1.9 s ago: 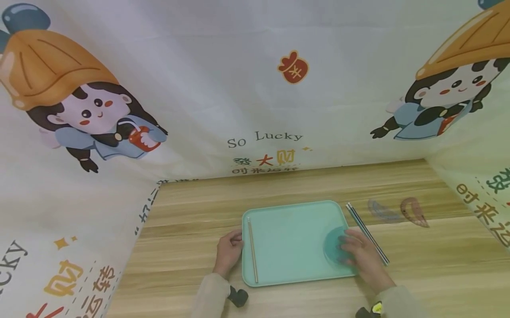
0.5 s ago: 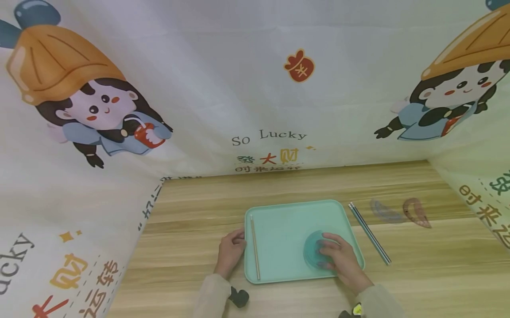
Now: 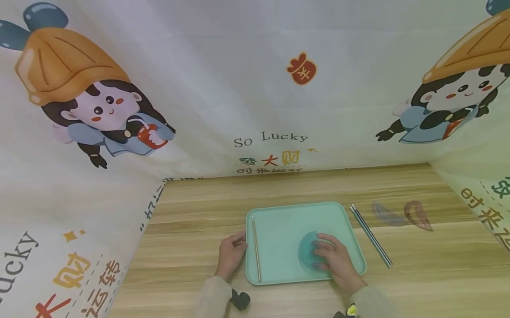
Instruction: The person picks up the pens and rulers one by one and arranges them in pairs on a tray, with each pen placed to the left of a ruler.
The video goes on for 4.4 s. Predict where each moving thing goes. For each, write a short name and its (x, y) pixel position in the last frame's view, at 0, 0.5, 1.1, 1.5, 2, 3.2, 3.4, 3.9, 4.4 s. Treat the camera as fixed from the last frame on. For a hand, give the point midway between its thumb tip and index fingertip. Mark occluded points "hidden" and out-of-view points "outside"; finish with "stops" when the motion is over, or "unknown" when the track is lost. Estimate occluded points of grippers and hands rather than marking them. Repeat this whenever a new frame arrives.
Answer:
teal plastic protractor: (308, 251) (305, 251) (298, 250) (295, 249) (289, 247) (275, 244) (273, 244) (271, 246) (269, 249)
right hand: (306, 237) (302, 237) (296, 236) (293, 235) (287, 233) (272, 231) (271, 232) (268, 233) (268, 237)

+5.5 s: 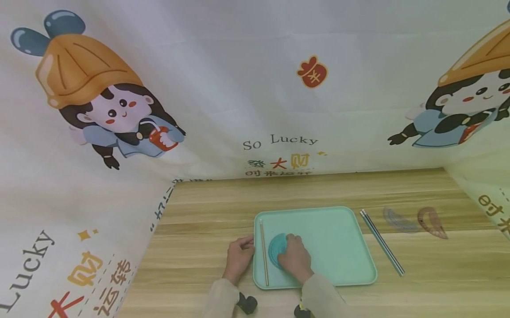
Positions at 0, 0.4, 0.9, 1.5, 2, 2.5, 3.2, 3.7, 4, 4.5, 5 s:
right hand: (276, 240) (277, 241) (277, 242) (275, 242) (274, 240) (284, 240) (297, 242) (312, 243) (321, 244) (332, 241) (345, 241)

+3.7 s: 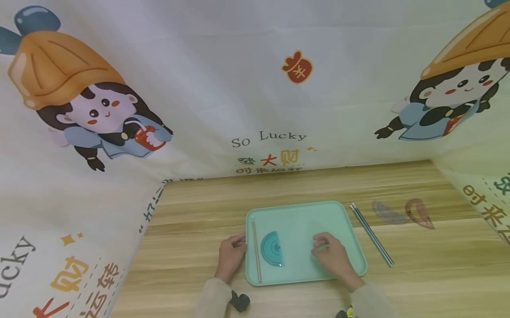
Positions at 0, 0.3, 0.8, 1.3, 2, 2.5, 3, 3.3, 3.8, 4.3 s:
right hand: (303, 239) (311, 240) (323, 237) (336, 236) (352, 235) (359, 235) (363, 234) (368, 235) (370, 238) (368, 239)

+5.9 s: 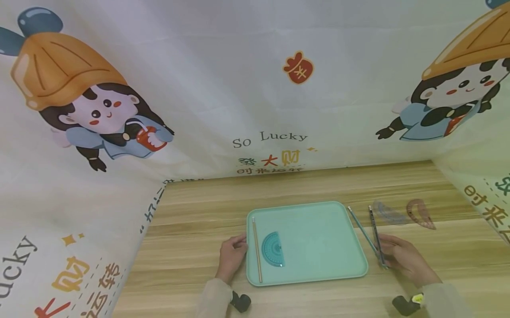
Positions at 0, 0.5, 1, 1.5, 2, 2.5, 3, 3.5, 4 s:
dark blue striped pencil: (377, 236) (375, 233) (367, 233) (355, 235) (347, 238) (341, 239) (336, 239) (331, 240) (324, 242)
right hand: (366, 237) (362, 235) (353, 236) (342, 239) (334, 241) (329, 241) (326, 241) (322, 242) (315, 244)

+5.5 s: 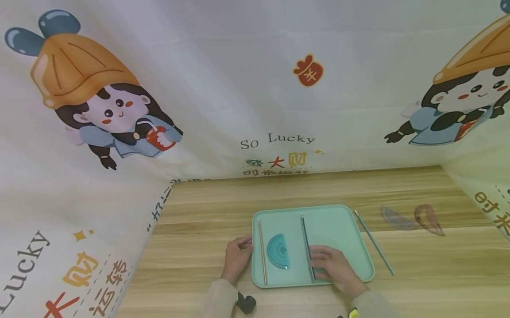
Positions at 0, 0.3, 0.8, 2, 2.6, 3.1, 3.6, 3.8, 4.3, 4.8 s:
dark blue striped pencil: (308, 247) (304, 246) (297, 247) (294, 248) stops
right hand: (300, 249) (296, 248) (291, 249) (287, 248) stops

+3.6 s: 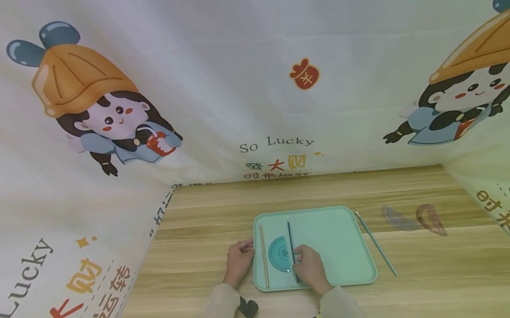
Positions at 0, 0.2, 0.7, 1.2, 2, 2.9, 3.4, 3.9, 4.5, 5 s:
right hand: (288, 251) (287, 251) (287, 251) (287, 251) (293, 248) (303, 242) (309, 240) (317, 238) (326, 237) (334, 237)

